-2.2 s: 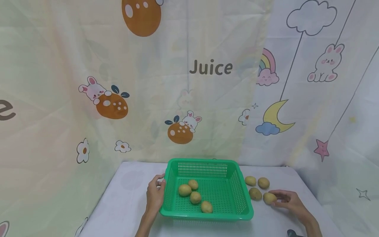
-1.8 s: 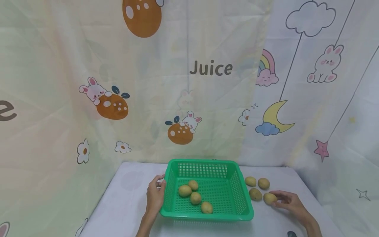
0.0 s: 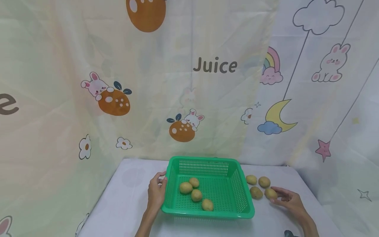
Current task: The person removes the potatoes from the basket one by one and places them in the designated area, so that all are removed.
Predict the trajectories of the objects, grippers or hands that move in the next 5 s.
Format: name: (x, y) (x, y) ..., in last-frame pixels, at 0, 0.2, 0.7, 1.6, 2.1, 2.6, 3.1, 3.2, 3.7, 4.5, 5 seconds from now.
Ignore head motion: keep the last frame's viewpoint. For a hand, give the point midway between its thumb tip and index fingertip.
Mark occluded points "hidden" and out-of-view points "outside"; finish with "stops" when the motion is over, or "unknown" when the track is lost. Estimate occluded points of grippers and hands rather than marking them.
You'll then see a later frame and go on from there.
right hand: (274, 194) (274, 194) (275, 194) (282, 188) (279, 176) (265, 173) (249, 177) (246, 178) (233, 183) (218, 190) (212, 195)

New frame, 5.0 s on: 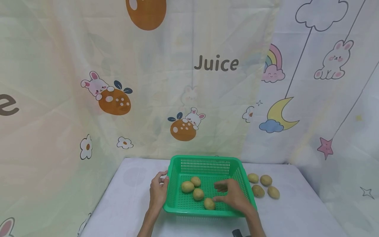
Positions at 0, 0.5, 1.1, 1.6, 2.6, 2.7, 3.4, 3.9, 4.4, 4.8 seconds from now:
yellow potato: (209, 204) (209, 204) (210, 204) (210, 204) (211, 204) (211, 203) (209, 198) (208, 197) (209, 196) (213, 195)
right hand: (214, 194) (211, 198) (213, 203) (212, 205) (213, 205) (213, 204) (210, 201) (209, 200) (211, 198) (214, 199)

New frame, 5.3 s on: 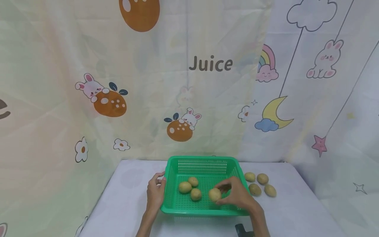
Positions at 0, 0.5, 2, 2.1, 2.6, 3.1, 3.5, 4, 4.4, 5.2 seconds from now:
yellow potato: (215, 195) (222, 194) (235, 191) (236, 191) (243, 189) (253, 191) (257, 194) (260, 197) (260, 201) (260, 204)
right hand: (215, 198) (223, 196) (237, 194) (238, 193) (247, 191) (257, 191) (262, 196) (264, 198) (264, 202) (264, 205)

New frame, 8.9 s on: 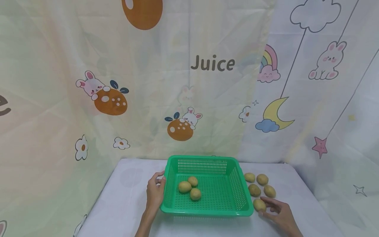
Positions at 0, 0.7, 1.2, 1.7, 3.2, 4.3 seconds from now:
right hand: (262, 206) (263, 206) (273, 195) (261, 179) (212, 180) (199, 190)

